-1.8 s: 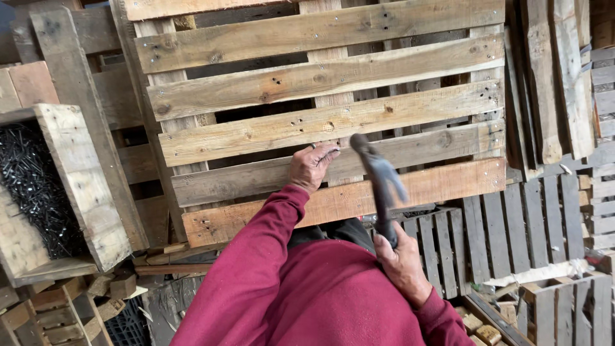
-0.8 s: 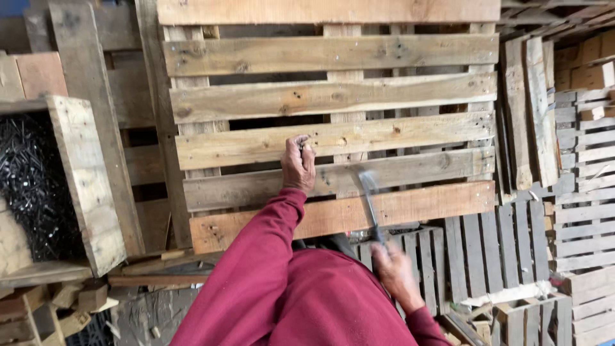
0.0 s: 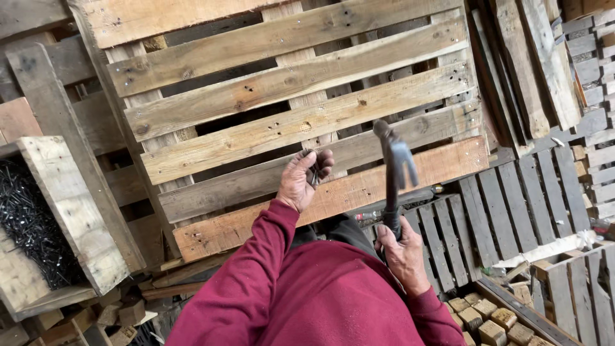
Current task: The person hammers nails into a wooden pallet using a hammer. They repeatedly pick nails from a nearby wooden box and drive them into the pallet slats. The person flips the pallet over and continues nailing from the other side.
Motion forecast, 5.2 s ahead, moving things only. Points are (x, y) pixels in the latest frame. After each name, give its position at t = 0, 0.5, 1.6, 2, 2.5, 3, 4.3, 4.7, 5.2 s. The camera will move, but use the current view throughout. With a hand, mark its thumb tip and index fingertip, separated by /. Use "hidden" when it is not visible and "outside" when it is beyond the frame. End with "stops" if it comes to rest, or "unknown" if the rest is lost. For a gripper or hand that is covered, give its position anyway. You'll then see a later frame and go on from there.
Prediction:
claw hammer with black grip: (392, 185) (380, 182) (374, 183) (527, 209) (481, 202) (425, 182) (365, 208) (373, 211) (519, 284)
handful of steel nails: (313, 169) (319, 158) (326, 149) (290, 124) (288, 126) (283, 120) (310, 175) (328, 164) (299, 142)
left hand: (311, 154)/(315, 152) (324, 153)/(321, 154) (338, 148)/(338, 141) (299, 118)/(296, 113) (294, 118)/(292, 115) (287, 107)/(289, 112) (323, 168)/(322, 166) (338, 167)/(339, 158) (311, 136)/(308, 137)
right hand: (381, 224)/(382, 229) (385, 219)/(385, 231) (379, 218)/(379, 226) (451, 229)/(425, 217) (412, 206)/(398, 209) (412, 224)/(397, 212) (356, 240)/(352, 247) (363, 249)/(360, 256) (449, 272)/(421, 254)

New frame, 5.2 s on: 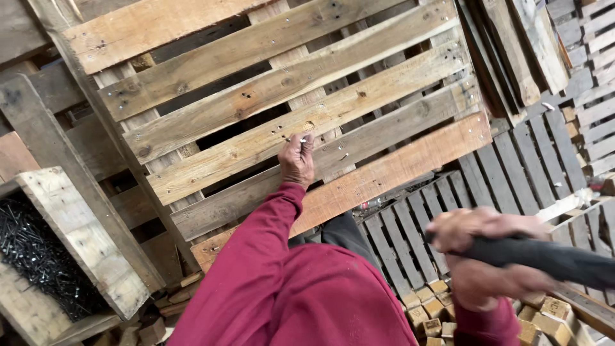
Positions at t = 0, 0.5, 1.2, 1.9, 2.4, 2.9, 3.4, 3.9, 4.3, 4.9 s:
claw hammer with black grip: (543, 258) (530, 247) (362, 143) (17, 229) (32, 240) stops
wooden pallet with block feet: (300, 96) (300, 96) (300, 96) (300, 96) (300, 96) (295, 79) (300, 81) (309, 32) outside outside
handful of steel nails: (302, 140) (304, 140) (216, 193) hidden hidden hidden hidden hidden hidden hidden
left hand: (313, 133)/(310, 135) (312, 131)/(308, 133) (195, 190)/(214, 182) (3, 295)/(28, 289) (246, 219)/(256, 205) (450, 220)/(444, 198) (299, 193)/(308, 198) (271, 198)/(271, 194) outside (406, 132)/(354, 63)
right hand: (473, 254)/(441, 239) (444, 226)/(426, 223) (370, 167)/(380, 169) (82, 226)/(58, 207) (187, 179)/(186, 172) (341, 167)/(336, 161) (441, 95)/(440, 82) (586, 19)/outside outside outside

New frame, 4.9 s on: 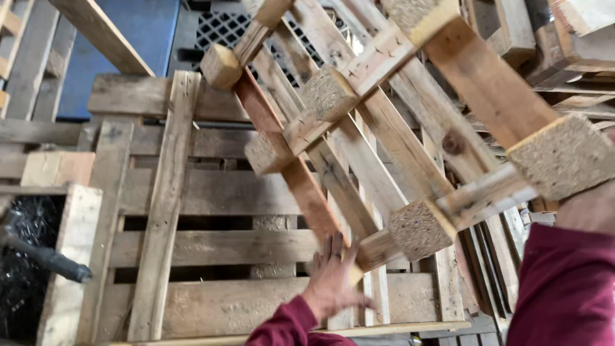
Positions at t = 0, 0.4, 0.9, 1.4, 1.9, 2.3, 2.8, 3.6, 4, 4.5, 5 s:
claw hammer with black grip: (40, 255) (40, 255) (40, 255) (40, 255) (40, 255) (40, 255) (40, 255) (40, 255) (40, 255) (40, 253) (239, 232)
wooden pallet with block feet: (370, 120) (334, 155) (325, 155) (296, 185) (263, 176) (253, 180) (253, 178) (263, 164) (268, 160) (260, 163) (260, 163)
left hand: (376, 303)/(354, 230) (282, 294)/(265, 257) (242, 180)/(252, 132) (187, 200)/(211, 162) (186, 188)/(190, 137) (249, 241)/(244, 210) (272, 297)/(250, 278) (285, 281)/(265, 269) (154, 274)/(156, 272) (85, 247)/(94, 256) (193, 233)/(190, 234)
right hand: outside/(605, 114) (496, 256)/(478, 237) (465, 249)/(454, 234) (397, 272)/(393, 263) (378, 286)/(381, 280) (321, 277)/(333, 274) (322, 290)/(335, 277) (331, 273)/(344, 263) (331, 265)/(338, 250) (241, 243)/(240, 239) (235, 252)/(241, 250)

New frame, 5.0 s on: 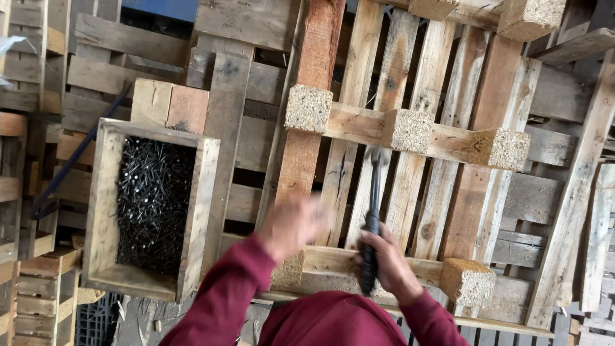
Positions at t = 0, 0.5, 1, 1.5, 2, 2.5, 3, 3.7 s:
claw hammer with black grip: (372, 216) (434, 146) (475, 119) (472, 164) (371, 182) (386, 165) (374, 174) (403, 183)
left hand: (332, 214)/(320, 208) (332, 84)/(324, 90) (331, 87)/(327, 91) (324, 86)/(321, 90) (313, 87)/(309, 68) (313, 88)/(313, 71) (312, 88)/(310, 67) (312, 90)/(314, 75)
right hand: (362, 235)/(362, 229) (430, 196)/(409, 201) (435, 180)/(419, 188) (419, 203)/(401, 207) (383, 193)/(383, 202) (388, 177)/(374, 194) (379, 205)/(382, 214) (384, 195)/(368, 209)

